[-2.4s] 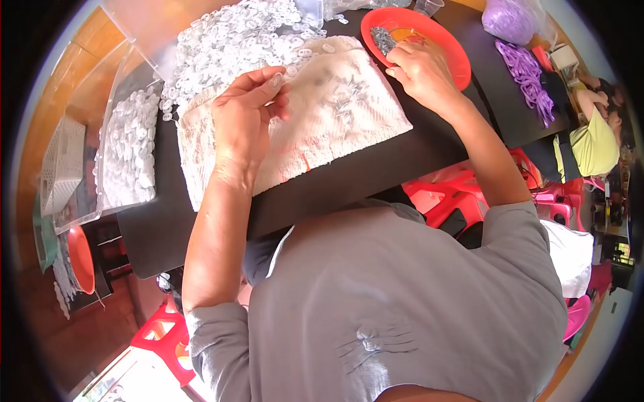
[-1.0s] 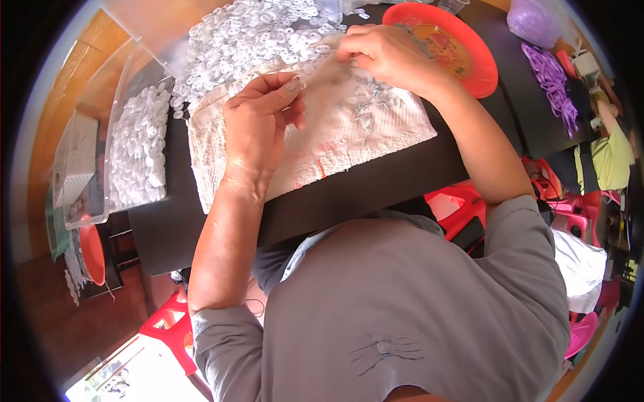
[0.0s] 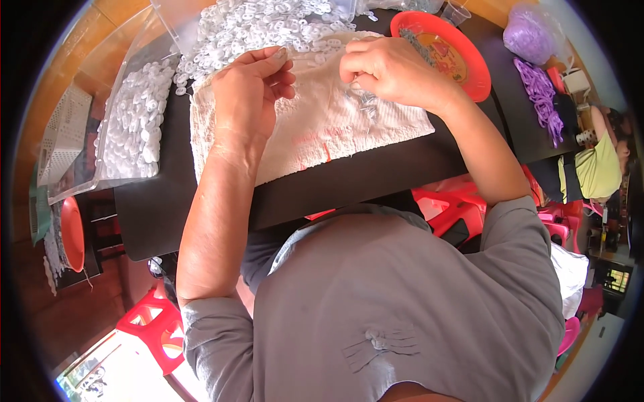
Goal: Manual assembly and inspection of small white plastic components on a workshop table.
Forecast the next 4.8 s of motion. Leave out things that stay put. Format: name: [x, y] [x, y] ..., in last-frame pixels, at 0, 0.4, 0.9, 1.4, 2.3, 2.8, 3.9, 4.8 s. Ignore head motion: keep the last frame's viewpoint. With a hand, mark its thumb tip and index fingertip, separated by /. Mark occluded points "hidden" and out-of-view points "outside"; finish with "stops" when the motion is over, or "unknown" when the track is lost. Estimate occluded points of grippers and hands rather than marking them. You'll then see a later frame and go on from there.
left hand: [275, 53]/[280, 53] [288, 55]/[290, 56] [290, 61]/[294, 60] [281, 69]/[284, 69] [314, 106]/[317, 97] [340, 81]/[336, 78] [340, 77]/[344, 80] [341, 82]/[343, 87]
right hand: [361, 76]/[358, 75] [367, 71]/[362, 70] [359, 77]/[353, 74] [332, 86]/[335, 80] [345, 81]/[331, 72] [354, 71]/[344, 66] [357, 68]/[344, 54] [357, 73]/[345, 58]

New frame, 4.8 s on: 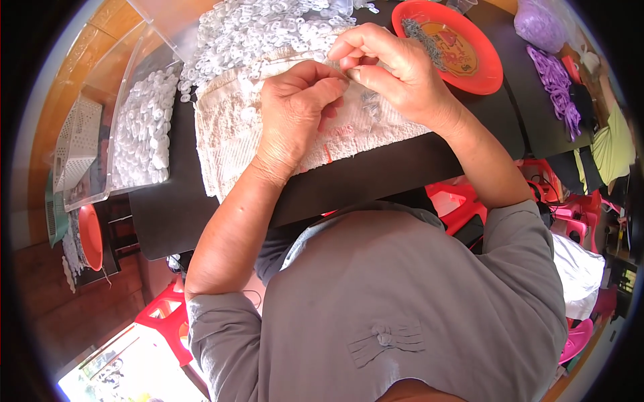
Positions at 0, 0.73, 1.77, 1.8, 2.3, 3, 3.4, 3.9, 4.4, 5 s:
left hand: [339, 81]/[343, 85] [339, 75]/[345, 78] [320, 73]/[323, 75] [320, 73]/[323, 75] [330, 79]/[337, 73] [328, 71]/[336, 74] [329, 73]/[334, 76] stops
right hand: [354, 70]/[340, 56] [358, 65]/[345, 47] [351, 67]/[348, 64] [352, 66]/[350, 64] [352, 63]/[350, 62] [347, 69]/[343, 68] [349, 70]/[347, 70] [350, 72]/[342, 68] [348, 70]/[344, 67] [350, 70]/[354, 65]

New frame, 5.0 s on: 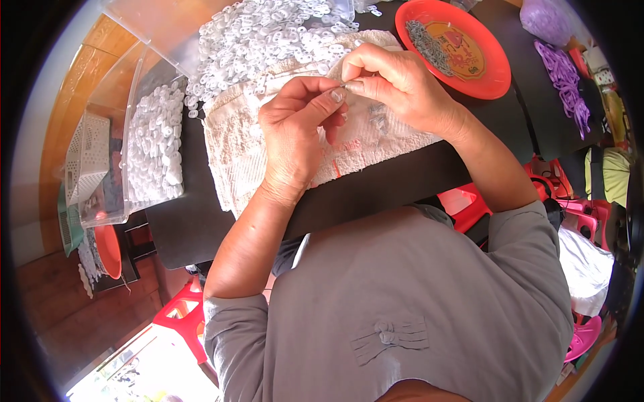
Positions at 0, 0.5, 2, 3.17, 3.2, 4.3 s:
left hand: [333, 91]/[337, 87] [331, 90]/[333, 90] [328, 90]/[340, 92] [330, 93]/[331, 97] [331, 96]/[328, 98] [332, 129]/[334, 121]
right hand: [354, 83]/[359, 78] [357, 84]/[347, 84] [359, 82]/[353, 76] [372, 110]/[371, 103] [379, 124]/[376, 116] [352, 120]/[361, 114]

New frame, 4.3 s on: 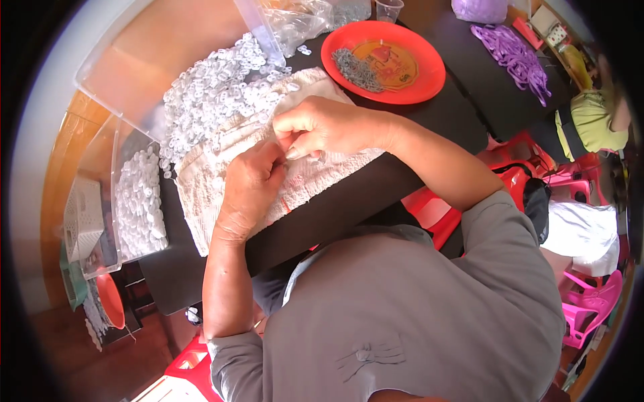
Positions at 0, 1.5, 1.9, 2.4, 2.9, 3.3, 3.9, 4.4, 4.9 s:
white plastic clip half: hidden hidden hidden hidden hidden hidden [217, 183] [225, 170] [221, 113]
left hand: [281, 168]/[281, 161] [242, 125]/[245, 124] [239, 128]/[240, 128] [245, 127]/[248, 126] [239, 125]/[241, 126] [197, 128]/[209, 125] [156, 150]/[160, 150] [166, 138]/[175, 136] [198, 132]/[202, 131]
right hand: [292, 156]/[299, 150] [261, 116]/[264, 115] [255, 122]/[256, 123] [263, 113]/[264, 114] [254, 117]/[250, 117] [316, 368]/[303, 356] [355, 360]/[369, 350] [230, 162]/[225, 158] [223, 105]/[226, 115]

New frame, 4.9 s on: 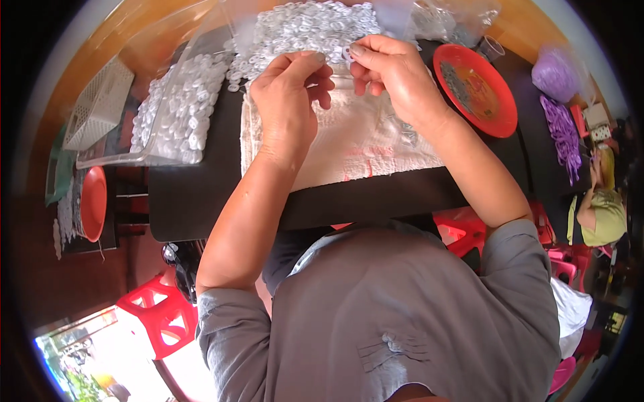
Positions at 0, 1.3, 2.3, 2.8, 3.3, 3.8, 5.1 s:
white plastic clip half: [348, 54] [358, 58] [359, 60] [358, 62] [348, 68] stops
left hand: [316, 57]/[317, 59] [337, 67]/[336, 70] [346, 68]/[346, 72] [344, 68]/[344, 71] [343, 75]/[343, 80] [345, 72]/[347, 74] [350, 78]/[346, 80]
right hand: [353, 49]/[345, 59] [363, 53]/[355, 60] [363, 56]/[358, 69] [362, 59]/[362, 78] [349, 69]/[352, 82] [358, 62]/[353, 68] [358, 63]/[353, 71]

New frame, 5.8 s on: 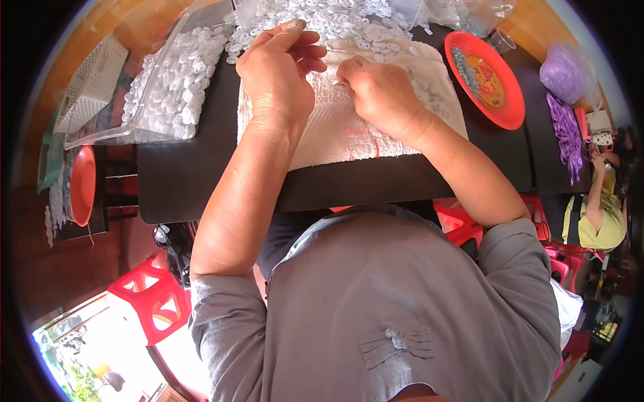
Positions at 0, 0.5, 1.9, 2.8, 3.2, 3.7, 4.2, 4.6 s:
left hand: [293, 27]/[301, 27] [297, 30]/[311, 27] [384, 72]/[375, 50] [136, 29]/[130, 14] [293, 59]/[303, 54] [283, 71]/[287, 63] [318, 77]/[321, 71] [352, 63]/[349, 76]
right hand: [353, 83]/[347, 78] [357, 85]/[346, 79] [386, 48]/[391, 65] [422, 21]/[424, 37] [415, 80]/[417, 76] [398, 95]/[401, 93] [384, 76]/[390, 80] [366, 66]/[368, 62]

